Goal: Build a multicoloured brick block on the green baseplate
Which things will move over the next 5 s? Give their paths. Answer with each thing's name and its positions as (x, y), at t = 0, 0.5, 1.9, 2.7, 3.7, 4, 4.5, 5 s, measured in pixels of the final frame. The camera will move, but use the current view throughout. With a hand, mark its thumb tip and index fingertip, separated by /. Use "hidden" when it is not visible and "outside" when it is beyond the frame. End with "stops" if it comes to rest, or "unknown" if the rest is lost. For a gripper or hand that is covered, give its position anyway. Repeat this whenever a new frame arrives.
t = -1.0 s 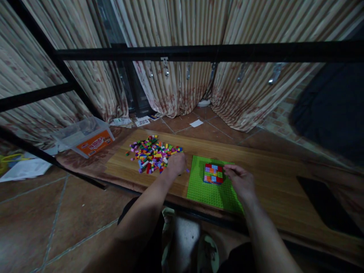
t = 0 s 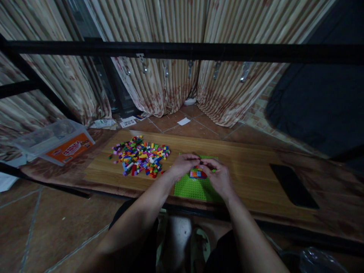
small purple brick: (174, 170) (174, 170) (195, 161) (203, 164) stops
left hand: (200, 162)/(201, 160) (172, 166)/(173, 165) (194, 164)/(198, 161) (200, 167)/(206, 156) (200, 166)/(206, 155) (199, 167)/(207, 156) (199, 166)/(206, 154) (198, 166)/(203, 154)
right hand: (202, 166)/(199, 162) (203, 164)/(203, 162) (221, 155)/(219, 155) (208, 161)/(208, 161) (204, 163)/(203, 163) (203, 163)/(203, 163) (203, 163)/(204, 162) (201, 162)/(203, 162)

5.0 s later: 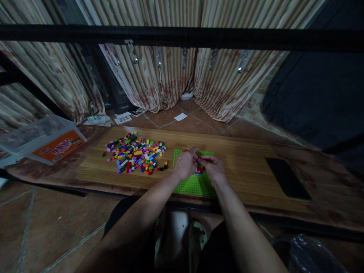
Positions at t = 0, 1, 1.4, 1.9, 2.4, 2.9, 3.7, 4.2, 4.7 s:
small dark brown brick: (167, 162) (167, 162) (167, 162) (167, 162) (176, 162) (187, 161) (198, 160) (194, 160) (190, 168)
left hand: (194, 162)/(199, 149) (191, 161)/(197, 149) (169, 160)/(172, 152) (162, 173)/(163, 166) (165, 169)/(166, 166) (190, 164)/(192, 162) (195, 165)/(203, 160) (193, 163)/(199, 158) (190, 166)/(193, 167)
right hand: (197, 158)/(200, 158) (196, 159)/(201, 159) (197, 158)/(201, 159) (209, 162)/(209, 163) (216, 164)/(215, 164) (209, 162)/(206, 162) (207, 160)/(202, 160) (205, 161)/(201, 162) (203, 167)/(195, 164)

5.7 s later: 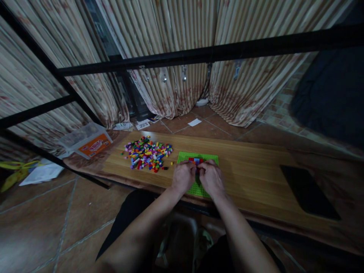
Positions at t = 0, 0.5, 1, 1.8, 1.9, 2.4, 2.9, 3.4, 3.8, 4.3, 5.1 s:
small black brick: (166, 168) (166, 168) (175, 167) (192, 164) (192, 164) (188, 165) (191, 169) (192, 170) hidden hidden (201, 161)
left hand: (195, 168)/(198, 171) (165, 171)/(168, 168) (166, 169)/(169, 168) (193, 165)/(193, 164) (194, 164)/(193, 164) (189, 165)/(192, 164) (192, 170)/(197, 166) (194, 172)/(198, 167) (195, 172)/(198, 167) (195, 172)/(199, 166) (198, 164)/(203, 158)
right hand: (203, 169)/(196, 168) (211, 165)/(204, 163) (209, 165)/(203, 163) (195, 169)/(191, 165) (195, 169)/(191, 166) (198, 167)/(195, 165) (201, 167)/(198, 165) (200, 166)/(198, 164) (200, 166)/(198, 164) (198, 165)/(198, 164) (203, 162)/(203, 160)

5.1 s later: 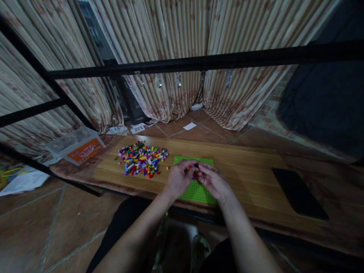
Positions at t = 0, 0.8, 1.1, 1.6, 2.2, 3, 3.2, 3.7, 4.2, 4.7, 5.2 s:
small black brick: (196, 165) (195, 165) (194, 166) (194, 169) stops
left hand: (194, 169)/(199, 163) (193, 166)/(197, 167) (191, 168)/(197, 168) (192, 169)/(197, 171) (192, 170)/(196, 173) (191, 168)/(187, 163) (169, 164)/(169, 161) (144, 179)/(149, 173) (144, 174)/(148, 167) (148, 173)/(151, 170) (167, 171)/(166, 169)
right hand: (198, 167)/(198, 165) (197, 166)/(197, 166) (198, 166)/(196, 166) (204, 162)/(203, 162) (201, 163)/(201, 163) (200, 166)/(200, 167) (204, 168)/(204, 168) (201, 171)/(202, 170) (200, 172)/(200, 171) (199, 171)/(199, 170) (173, 178)/(174, 171)

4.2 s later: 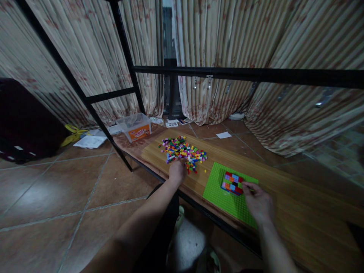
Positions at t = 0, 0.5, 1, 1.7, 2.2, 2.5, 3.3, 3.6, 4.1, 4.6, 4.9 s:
small orange brick: hidden hidden (212, 170) (218, 179) (224, 181) (230, 177) stops
left hand: (183, 166)/(187, 161) (186, 167)/(189, 165) (214, 172)/(211, 170) (221, 177)/(217, 175) (222, 182)/(225, 179) (228, 179)/(232, 179) (231, 178)/(233, 179) (232, 180)/(233, 180) (225, 180)/(229, 178) (225, 182)/(229, 182) (226, 183)/(230, 183)
right hand: (243, 185)/(241, 185) (243, 184)/(240, 184) (219, 181)/(219, 174) (233, 178)/(228, 177) (254, 178)/(253, 179) (254, 178)/(252, 178) (251, 176)/(249, 176) (251, 176)/(249, 177) (252, 177)/(249, 177) (248, 177)/(246, 177) (244, 176)/(242, 177)

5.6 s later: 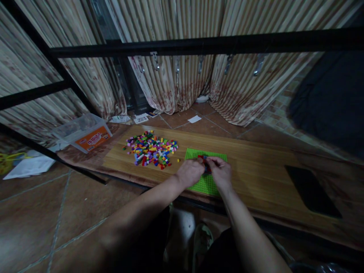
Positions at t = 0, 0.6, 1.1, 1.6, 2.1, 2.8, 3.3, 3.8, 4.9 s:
small yellow brick: (179, 160) (179, 160) (182, 161) (185, 162) (188, 163) (198, 164) hidden hidden hidden
left hand: (199, 170)/(203, 170) (200, 172)/(201, 167) (187, 166)/(190, 160) (176, 163)/(178, 162) (189, 165)/(192, 163) (195, 167)/(202, 165) (196, 167)/(204, 164) stops
right hand: (207, 158)/(206, 159) (208, 159)/(208, 158) (209, 161)/(206, 159) (208, 161)/(206, 158) (206, 163)/(201, 163) (209, 165)/(203, 164) (211, 165)/(204, 164) (209, 166)/(202, 164) (207, 167)/(201, 163)

